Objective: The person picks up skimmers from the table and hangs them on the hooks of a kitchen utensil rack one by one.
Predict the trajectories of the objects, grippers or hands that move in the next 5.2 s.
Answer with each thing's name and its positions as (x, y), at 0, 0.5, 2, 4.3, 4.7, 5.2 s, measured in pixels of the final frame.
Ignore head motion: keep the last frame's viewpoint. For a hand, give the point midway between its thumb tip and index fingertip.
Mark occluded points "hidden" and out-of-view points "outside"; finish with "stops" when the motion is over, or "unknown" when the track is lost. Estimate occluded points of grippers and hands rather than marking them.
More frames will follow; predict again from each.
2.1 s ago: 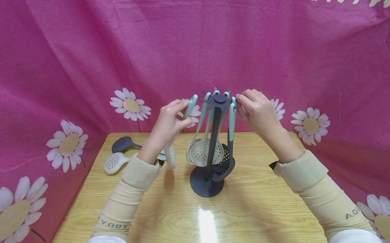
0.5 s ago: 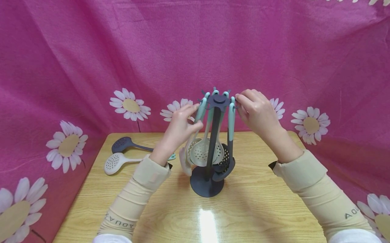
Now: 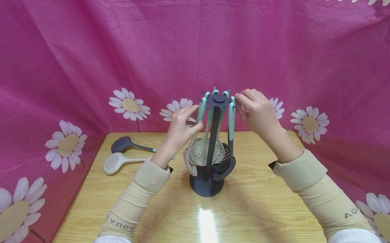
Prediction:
beige skimmer with mint handle: (137, 160) (137, 160) (137, 160) (140, 160) (139, 156) (150, 149)
left hand: (203, 115) (198, 115) (162, 151) (161, 154) (160, 149) (164, 143)

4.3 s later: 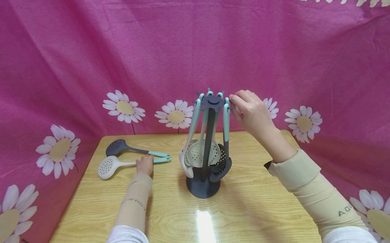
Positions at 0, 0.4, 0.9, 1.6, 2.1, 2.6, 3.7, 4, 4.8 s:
beige skimmer with mint handle: (133, 163) (131, 159) (139, 153) (153, 138) (164, 137) (179, 140) (195, 143) stops
left hand: (157, 156) (155, 152) (160, 145) (169, 131) (174, 133) (189, 135) (201, 135) stops

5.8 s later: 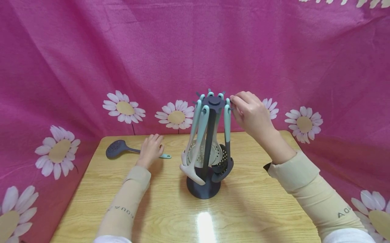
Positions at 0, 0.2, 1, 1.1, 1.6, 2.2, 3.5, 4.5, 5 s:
dark gray skimmer with mint handle: (137, 151) (137, 151) (137, 151) (137, 151) (138, 151) (136, 156) (138, 150) (164, 145) (179, 154)
left hand: (167, 140) (166, 145) (162, 154) (162, 154) (164, 154) (163, 157) (161, 149) (174, 130) (190, 136)

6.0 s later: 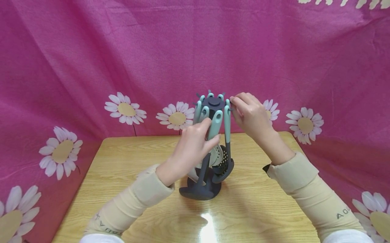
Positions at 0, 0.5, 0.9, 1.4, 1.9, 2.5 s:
dark gray skimmer with mint handle: (208, 154) (212, 154) (213, 152) stops

